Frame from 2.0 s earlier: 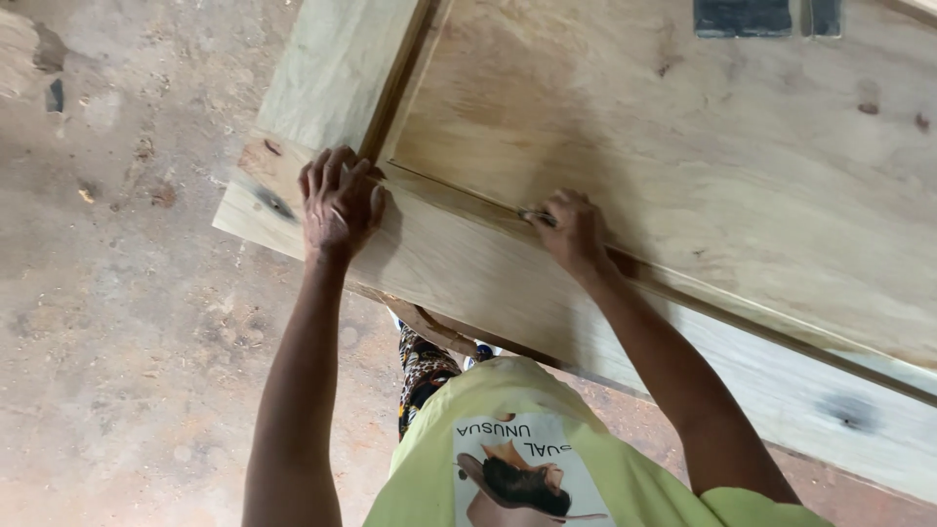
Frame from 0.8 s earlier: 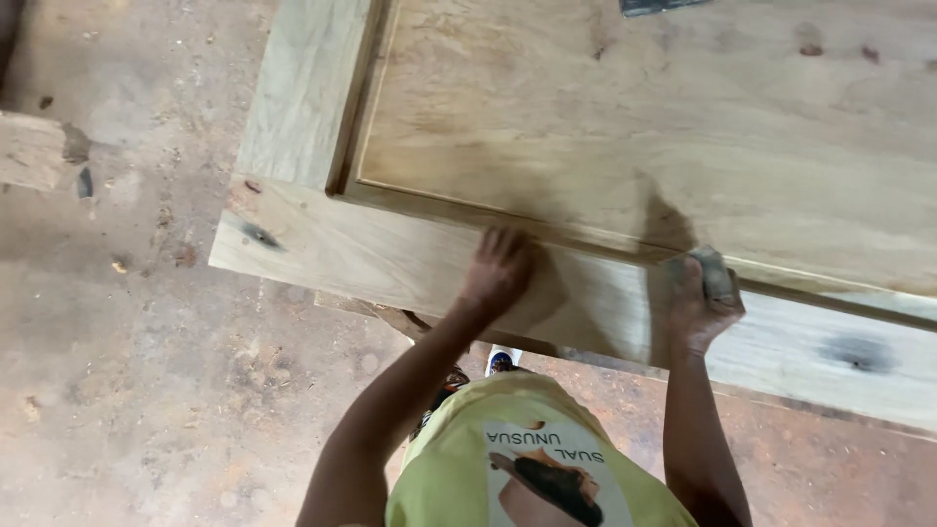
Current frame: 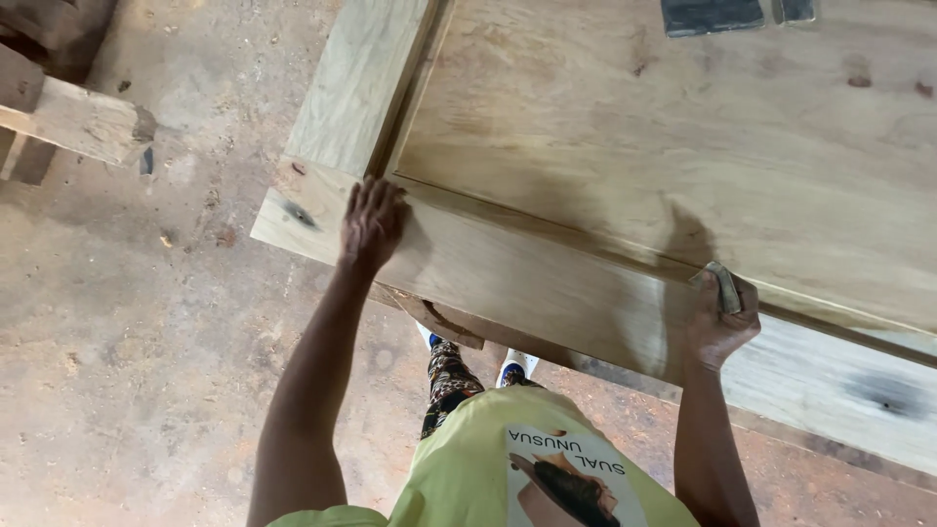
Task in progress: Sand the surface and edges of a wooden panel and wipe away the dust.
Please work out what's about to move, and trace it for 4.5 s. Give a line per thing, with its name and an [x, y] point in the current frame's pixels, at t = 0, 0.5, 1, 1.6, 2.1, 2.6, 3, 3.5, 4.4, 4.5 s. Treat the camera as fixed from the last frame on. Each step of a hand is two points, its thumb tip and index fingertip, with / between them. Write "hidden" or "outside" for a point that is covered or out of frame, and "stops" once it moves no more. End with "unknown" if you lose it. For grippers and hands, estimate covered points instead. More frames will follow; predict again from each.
small folded gray sandpaper: [723, 287] [711, 278] [594, 268] [489, 246] [440, 234] [457, 250] [519, 269] [448, 253] [500, 275] [481, 265]
left hand: [404, 201]/[398, 184] [451, 216]/[445, 213] [360, 195]/[359, 185] [388, 221]/[397, 203] [383, 213]/[399, 197] [378, 198]/[374, 170] [369, 195]/[372, 170] stops
right hand: [706, 273]/[718, 279] [697, 263]/[706, 270] [596, 276]/[585, 249] [485, 253]/[486, 235] [438, 242]/[438, 227] [454, 254]/[449, 235] [521, 274]/[513, 252] [446, 260]/[446, 239] [501, 272]/[497, 254] [476, 262]/[473, 246]

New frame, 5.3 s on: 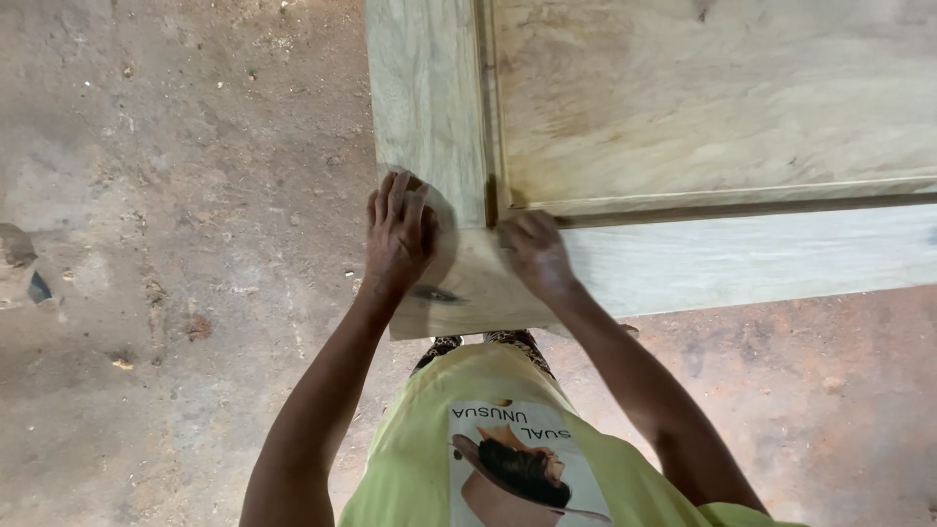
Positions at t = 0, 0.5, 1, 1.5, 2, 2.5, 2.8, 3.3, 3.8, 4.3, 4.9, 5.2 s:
small folded gray sandpaper: [505, 239] [571, 240] [600, 233] [518, 239] [685, 225] [688, 222] [690, 224] [553, 239] [634, 234] [519, 234] [502, 232] [605, 229]
left hand: [434, 214]/[426, 186] [431, 213]/[425, 185] [431, 212]/[426, 183] [429, 210]/[422, 182] [483, 239]/[493, 202] [573, 241]/[572, 215] [586, 241]/[585, 215] [513, 233]/[517, 214] [481, 230]/[498, 210] [468, 223]/[482, 202] [462, 233]/[481, 201] [461, 231]/[480, 201]
right hand: [498, 244]/[497, 225] [571, 241]/[562, 224] [593, 228]/[597, 226] [521, 241]/[513, 228] [680, 215]/[678, 206] [681, 209]/[684, 197] [685, 207]/[688, 197] [546, 229]/[543, 219] [631, 229]/[625, 208] [519, 234]/[512, 215] [504, 235]/[496, 220] [600, 221]/[599, 207]

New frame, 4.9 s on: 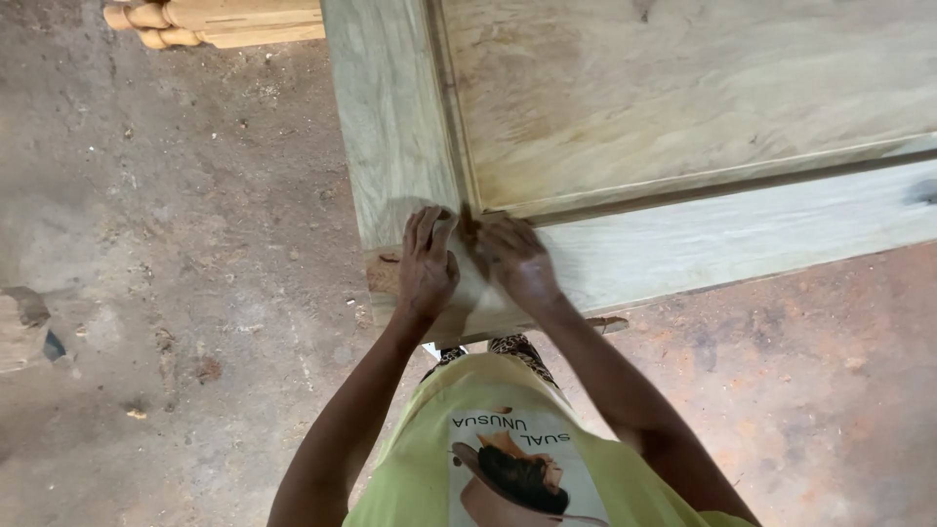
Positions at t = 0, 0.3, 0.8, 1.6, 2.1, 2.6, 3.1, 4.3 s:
small folded gray sandpaper: [483, 246] [585, 231] [590, 233] [662, 227] [688, 227] [666, 224] [570, 221] [553, 224]
left hand: [443, 252]/[456, 219] [443, 251]/[455, 219] [438, 251]/[455, 224] [490, 268]/[497, 237] [579, 247]/[569, 238] [566, 241]/[571, 225] [522, 241]/[523, 224] [419, 254]/[408, 230]
right hand: [485, 249]/[475, 235] [579, 224]/[575, 210] [579, 222]/[575, 212] [646, 212]/[645, 201] [678, 218]/[684, 205] [663, 227]/[661, 208] [575, 225]/[569, 214] [551, 230]/[543, 219]

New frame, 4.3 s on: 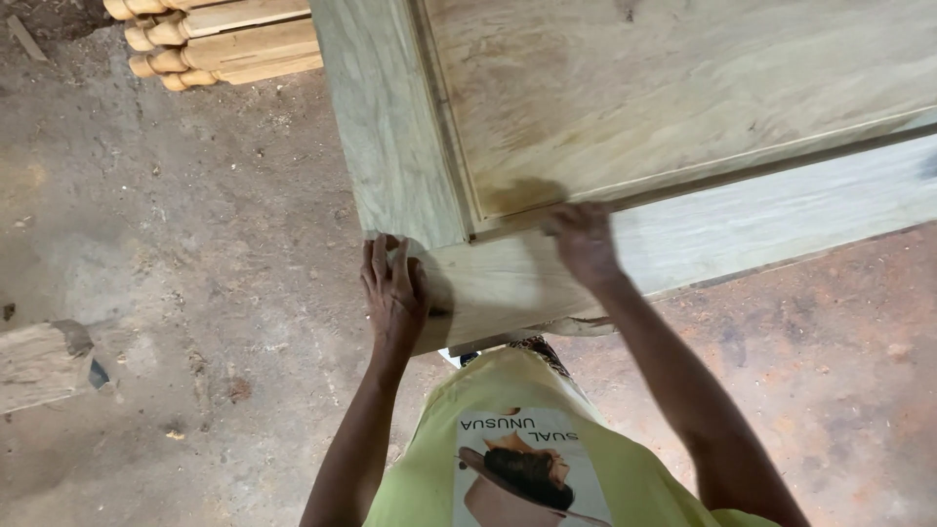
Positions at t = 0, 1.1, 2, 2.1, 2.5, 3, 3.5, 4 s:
small folded gray sandpaper: [553, 225] [482, 246] [523, 241] [582, 230] [505, 252] [657, 213] [570, 242] [566, 241]
right hand: [552, 232]/[544, 221] [488, 240]/[482, 238] [554, 214]/[554, 228] [565, 214]/[569, 215] [493, 240]/[496, 230] [643, 200]/[648, 201] [548, 224]/[548, 225] [556, 222]/[558, 220]

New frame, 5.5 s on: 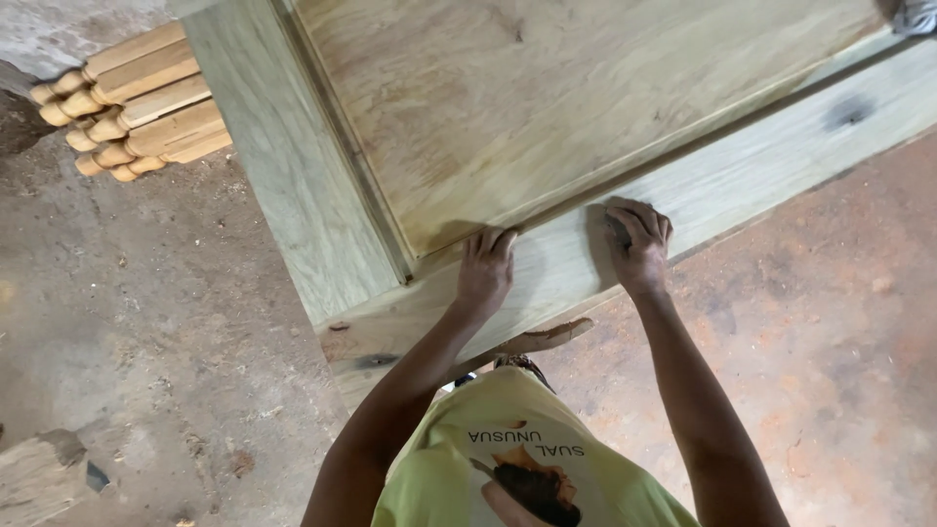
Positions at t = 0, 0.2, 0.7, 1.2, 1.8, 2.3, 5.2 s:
small folded gray sandpaper: [618, 230] [598, 210] [530, 202] [486, 225] [536, 211] [492, 219] [469, 232]
left hand: [511, 247]/[514, 230] [489, 253]/[492, 242] [466, 256]/[469, 249] [461, 255]/[463, 252] [374, 320]/[364, 306] [366, 337]/[351, 320] [470, 240]/[471, 229]
right hand: [607, 225]/[610, 209] [590, 212]/[586, 204] [535, 215]/[533, 200] [494, 236]/[493, 225] [535, 222]/[531, 211] [489, 239]/[485, 233] unknown

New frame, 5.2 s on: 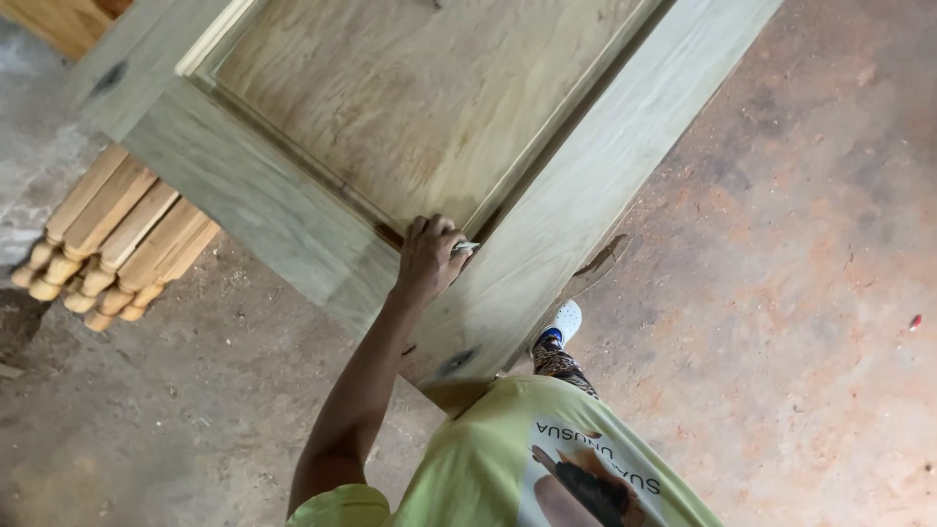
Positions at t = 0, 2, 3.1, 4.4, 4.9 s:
small folded gray sandpaper: [464, 247] [489, 226] [546, 149] [641, 73] [559, 182]
left hand: [468, 254]/[464, 243] [503, 224]/[497, 226] [556, 156]/[547, 148] [649, 79]/[649, 61] [578, 175]/[569, 178]

